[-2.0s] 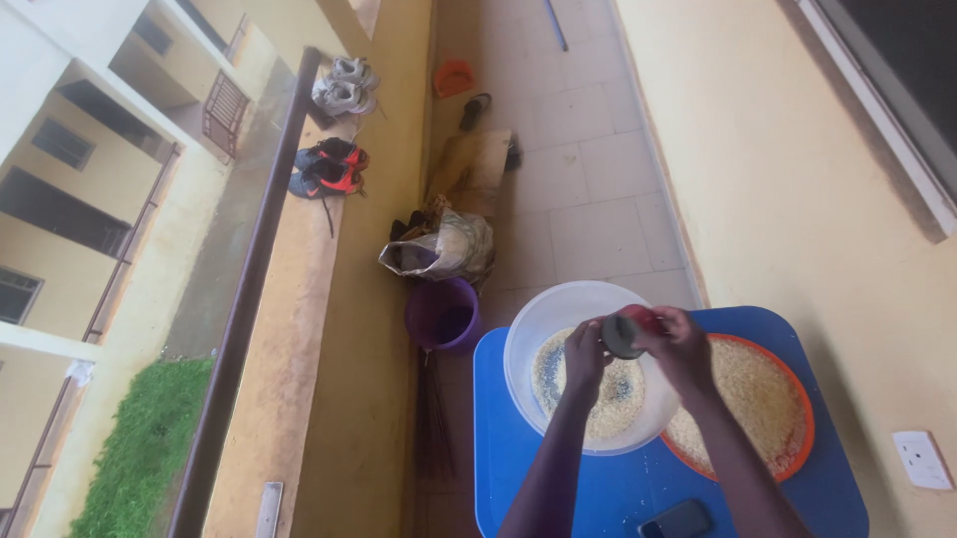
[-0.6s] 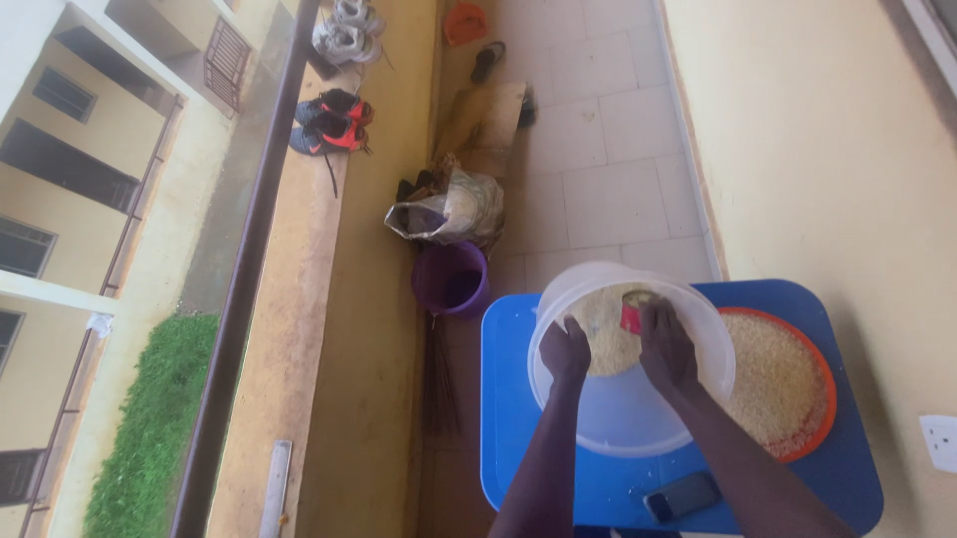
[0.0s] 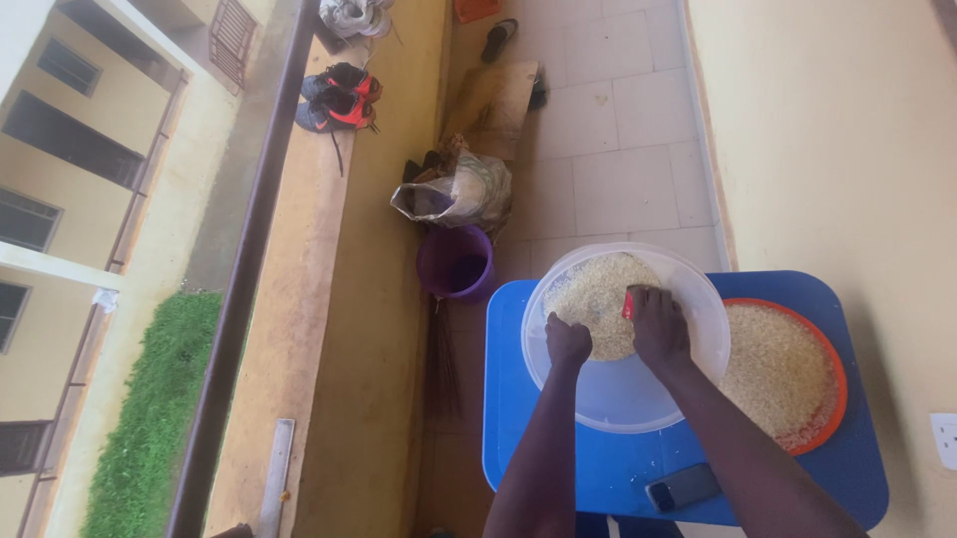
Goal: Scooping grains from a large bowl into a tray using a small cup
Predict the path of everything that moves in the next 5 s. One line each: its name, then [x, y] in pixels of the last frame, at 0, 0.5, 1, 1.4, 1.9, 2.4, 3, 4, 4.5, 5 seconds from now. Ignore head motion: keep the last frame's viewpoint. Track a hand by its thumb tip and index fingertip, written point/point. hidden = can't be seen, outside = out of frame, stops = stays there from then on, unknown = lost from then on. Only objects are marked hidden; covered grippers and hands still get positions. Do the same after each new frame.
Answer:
small red tin cup: [634, 303] [621, 336] [626, 310] [618, 327] [609, 355] [609, 318] [603, 356] [624, 331] [650, 322] [808, 327]
large translucent plastic bowl: [622, 336] [624, 348] [619, 343] [617, 344] [624, 346] [604, 348] [619, 348] [612, 346] [618, 351] [618, 351]
left hand: [577, 328]/[557, 316] [590, 353]/[591, 356] [578, 335]/[569, 318] [590, 353]/[576, 344] [582, 333]/[578, 339] [574, 351]/[563, 347] [577, 332]/[571, 340] [592, 334]/[593, 334] [629, 289]/[657, 288] [789, 288]/[800, 281]
right hand: [644, 322]/[642, 298] [614, 357]/[635, 328] [624, 331]/[636, 303] [622, 345]/[629, 320] [611, 344]/[611, 348] [618, 339]/[618, 307] [602, 347]/[609, 355] [641, 329]/[643, 329] [666, 324]/[662, 321] [816, 323]/[824, 313]

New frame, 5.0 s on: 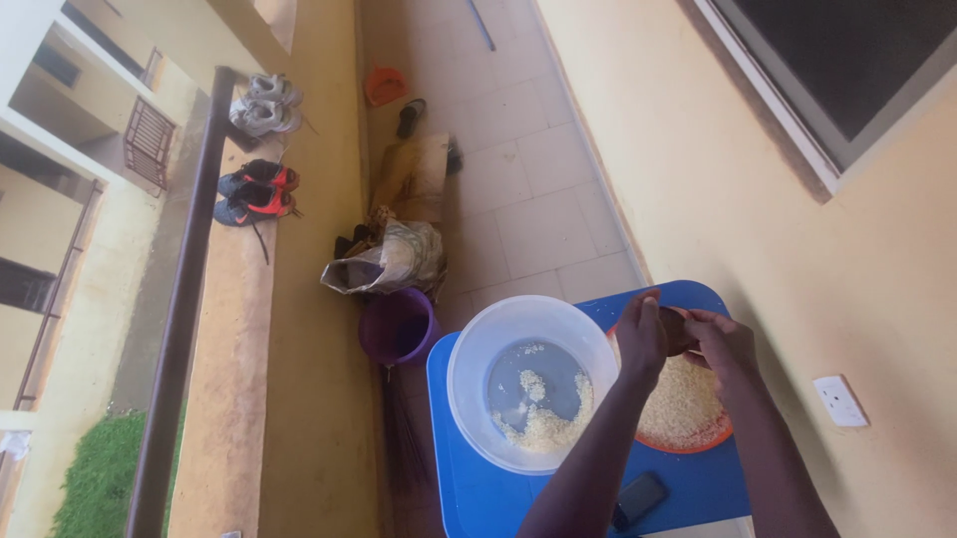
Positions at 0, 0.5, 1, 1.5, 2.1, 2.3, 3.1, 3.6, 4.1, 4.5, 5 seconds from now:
small red tin cup: [671, 330] [696, 339] [687, 343] [674, 330] [528, 354] [535, 351] [540, 340] [520, 357] [530, 369] [531, 382] [523, 365]
left hand: [646, 301]/[656, 293] [646, 354]/[648, 359] [651, 369]/[663, 370] [641, 322]/[644, 313] [499, 340]/[511, 339] [493, 356]/[486, 354] [490, 362]/[477, 349] [492, 395]/[478, 373] [517, 395]/[504, 390] [513, 387]/[513, 391] [510, 404]/[504, 402]
right hand: [677, 326]/[684, 315] [701, 363]/[711, 325] [708, 371]/[698, 343] [668, 322]/[689, 308] [535, 351]/[533, 333] [533, 353]/[548, 334] [550, 361]/[546, 336] [537, 368]/[527, 346] [534, 385]/[536, 363] [515, 388]/[535, 381] [528, 380]/[523, 366]

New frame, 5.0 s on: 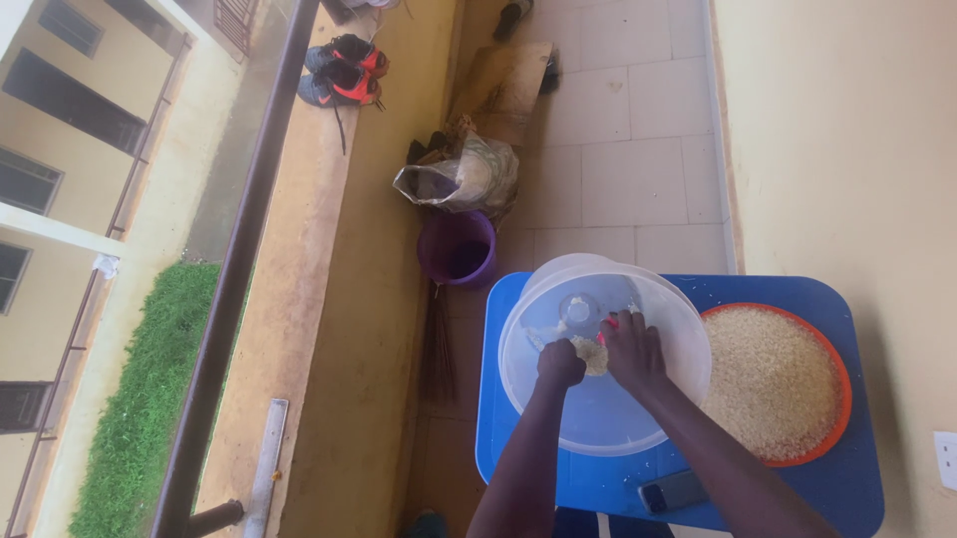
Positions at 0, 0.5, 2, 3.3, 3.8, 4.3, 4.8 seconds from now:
small red tin cup: [610, 330] [603, 360] [705, 329] [833, 373] [843, 373] [718, 324] [778, 333]
large translucent plastic bowl: [604, 354] [626, 346] [619, 361] stops
left hand: [576, 362]/[569, 357] [597, 340]/[578, 340] [668, 308]/[689, 296] [748, 384]/[743, 370] [784, 393]/[760, 365] [710, 376]/[676, 313] [768, 404]/[762, 349]
right hand: [611, 347]/[610, 331] [599, 346]/[599, 336] [733, 344]/[725, 306] [831, 400]/[842, 368] [852, 378]/[884, 383] [745, 329]/[744, 312] [805, 341]/[804, 336]

